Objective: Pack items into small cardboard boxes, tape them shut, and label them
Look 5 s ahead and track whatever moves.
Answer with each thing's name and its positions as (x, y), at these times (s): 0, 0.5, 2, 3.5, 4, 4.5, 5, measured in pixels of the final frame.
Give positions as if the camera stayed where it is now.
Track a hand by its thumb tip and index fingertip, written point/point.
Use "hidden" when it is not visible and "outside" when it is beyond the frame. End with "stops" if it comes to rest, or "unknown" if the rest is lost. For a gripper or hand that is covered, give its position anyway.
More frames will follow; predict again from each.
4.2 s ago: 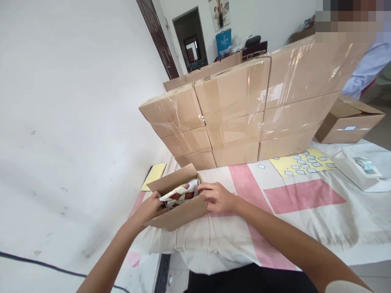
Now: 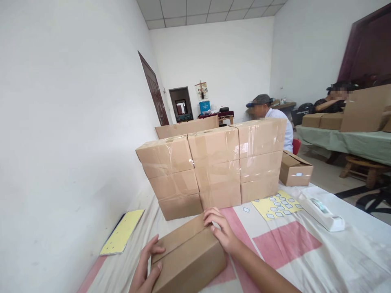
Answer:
small brown cardboard box: (188, 256) (189, 255) (192, 250) (204, 242) stops
left hand: (157, 257)/(157, 238) (181, 268)/(180, 243) (181, 270)/(180, 244) (294, 221)/(303, 220) (319, 212)/(312, 197) (319, 213)/(328, 206) (333, 226)/(315, 198)
right hand: (211, 227)/(205, 228) (212, 225)/(207, 232) (212, 226)/(209, 232) (284, 202)/(281, 206) (324, 212)/(327, 211) (326, 210)/(328, 216) (333, 212)/(333, 219)

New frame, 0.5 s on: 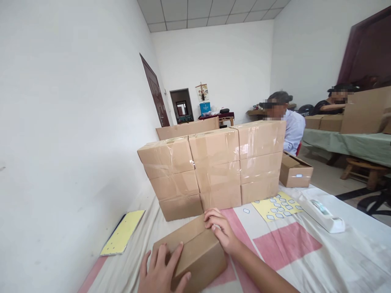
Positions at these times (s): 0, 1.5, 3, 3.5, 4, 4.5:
small brown cardboard box: (189, 256) (192, 252) (205, 243) stops
left hand: (181, 269)/(181, 244) (182, 270)/(180, 244) (293, 221)/(303, 220) (319, 214)/(312, 198) (319, 214)/(328, 207) (333, 227)/(315, 199)
right hand: (213, 225)/(207, 232) (213, 226)/(209, 232) (283, 203)/(281, 207) (324, 213)/(327, 213) (326, 211)/(328, 217) (333, 213)/(333, 220)

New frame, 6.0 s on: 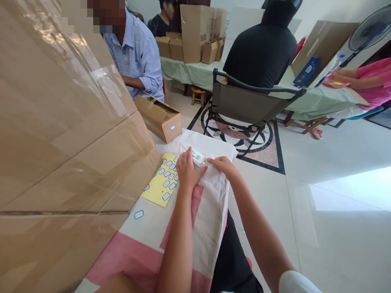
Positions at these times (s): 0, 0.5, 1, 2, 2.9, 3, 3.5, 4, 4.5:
piece of clear tape: hidden hidden hidden (207, 164) (215, 164) (217, 164) (217, 164) stops
left hand: (204, 166)/(190, 147) (204, 165)/(190, 147) (205, 166)/(201, 153) (205, 166)/(203, 161) (206, 162)/(204, 159) (207, 164)/(205, 158) (192, 242)/(184, 234) (190, 261)/(189, 258) (197, 275)/(194, 270)
right hand: (206, 160)/(220, 164) (205, 159)/(220, 165) (206, 160)/(217, 168) (207, 164)/(213, 171) (216, 161)/(220, 171) (216, 163)/(219, 171) (217, 164)/(220, 165) (217, 166)/(219, 167) (217, 162)/(217, 163)

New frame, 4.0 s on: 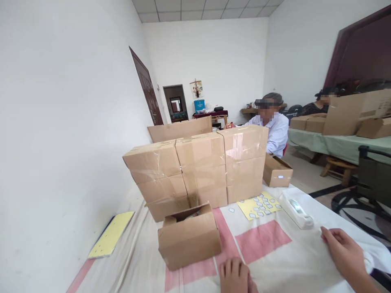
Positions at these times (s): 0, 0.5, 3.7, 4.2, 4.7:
piece of clear tape: (320, 230) (320, 236) hidden outside (205, 223)
right hand: (320, 231)/(326, 238) (323, 230)/(324, 234) outside outside (207, 230)/(212, 235)

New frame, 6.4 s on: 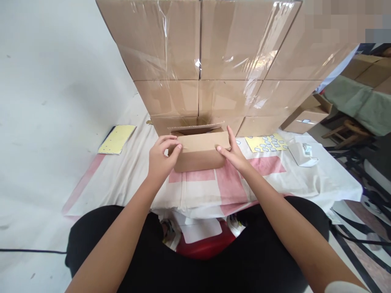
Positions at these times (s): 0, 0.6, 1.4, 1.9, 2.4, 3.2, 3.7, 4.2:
small brown cardboard box: (199, 150) (198, 161) (196, 160) (195, 162) (198, 161) stops
piece of clear tape: (179, 144) (176, 138) (180, 140) (191, 132) (196, 145) (194, 144) (195, 146) (200, 146)
left hand: (179, 146)/(181, 146) (176, 146)/(179, 143) (188, 148)/(182, 149) (197, 132)/(191, 136) (200, 151)/(196, 151) (199, 147)/(194, 135) (197, 147)/(194, 131) (200, 144)/(193, 126)
right hand: (216, 147)/(227, 125) (215, 160)/(220, 137) (213, 163)/(209, 152) (214, 162)/(211, 155) (214, 162)/(211, 154) stops

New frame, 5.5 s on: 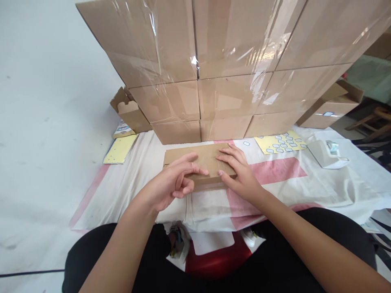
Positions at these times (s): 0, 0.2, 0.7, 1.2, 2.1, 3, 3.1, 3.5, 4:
small brown cardboard box: (203, 165) (203, 166) (203, 167) (201, 168) (201, 171) (203, 186) (204, 185) (204, 177) (200, 180)
piece of clear tape: (204, 171) (200, 163) (202, 167) (201, 163) (200, 159) (210, 171) (209, 172) stops
left hand: (199, 163)/(196, 152) (196, 157)/(192, 145) (198, 155)/(195, 146) (202, 158)/(187, 140) (201, 161)/(192, 143) (220, 165)/(192, 151) (221, 166)/(194, 152) (216, 163)/(190, 151) (224, 176)/(203, 162)
right hand: (219, 171)/(216, 160) (219, 171)/(216, 160) (218, 171)/(215, 160) (218, 172)/(216, 163) (218, 168)/(201, 158) (216, 171)/(203, 167) stops

